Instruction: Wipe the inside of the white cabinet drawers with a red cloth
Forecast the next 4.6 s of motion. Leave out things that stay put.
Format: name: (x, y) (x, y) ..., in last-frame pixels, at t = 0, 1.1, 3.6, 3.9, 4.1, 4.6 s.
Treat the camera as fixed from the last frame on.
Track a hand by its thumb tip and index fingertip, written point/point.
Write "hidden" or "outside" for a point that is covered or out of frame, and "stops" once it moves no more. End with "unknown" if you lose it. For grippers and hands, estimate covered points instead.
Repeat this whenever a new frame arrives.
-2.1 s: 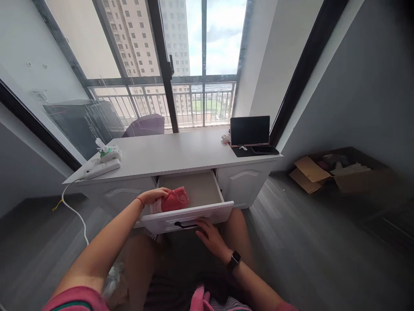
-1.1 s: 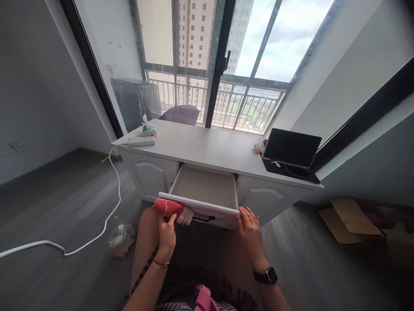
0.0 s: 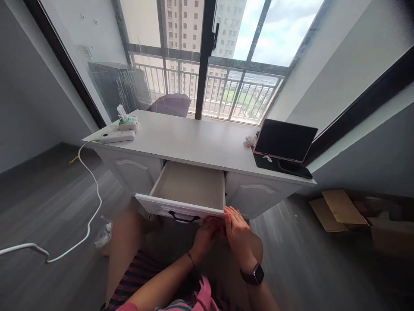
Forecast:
red cloth: (214, 225) (154, 206) (163, 231) (166, 227) (177, 227) (177, 234)
white drawer with black handle: (183, 210) (181, 212) (190, 174) stops
left hand: (218, 231)/(222, 227) (161, 212)/(157, 210) (162, 225)/(163, 222) (167, 221)/(167, 214) (179, 226)/(176, 215) (171, 231)/(174, 222)
right hand: (226, 216)/(223, 209) (221, 215)/(222, 211) (193, 180)/(193, 178) (187, 205)/(185, 200) (177, 236)/(184, 217) (180, 238)/(188, 219)

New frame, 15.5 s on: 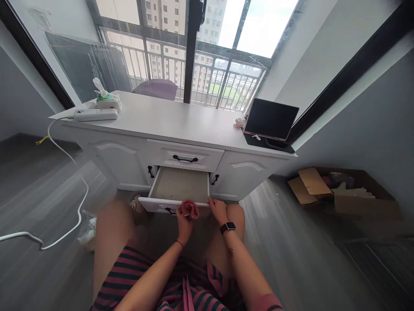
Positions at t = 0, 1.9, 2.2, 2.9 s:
red cloth: (189, 209) (161, 196) (164, 196) (167, 198)
white drawer with black handle: (176, 206) hidden (182, 174) (182, 174)
left hand: (195, 215)/(186, 207) (163, 199)/(161, 195) (167, 198)/(166, 194) (169, 200)/(166, 195)

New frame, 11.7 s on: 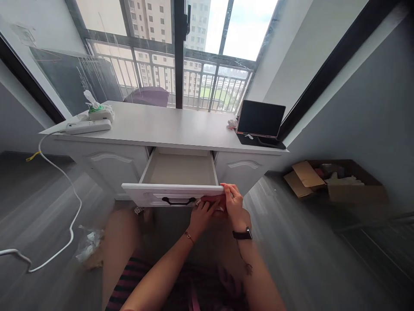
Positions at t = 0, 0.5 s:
red cloth: (214, 202) (178, 206)
left hand: (210, 211)/(218, 200) (169, 216)/(180, 206)

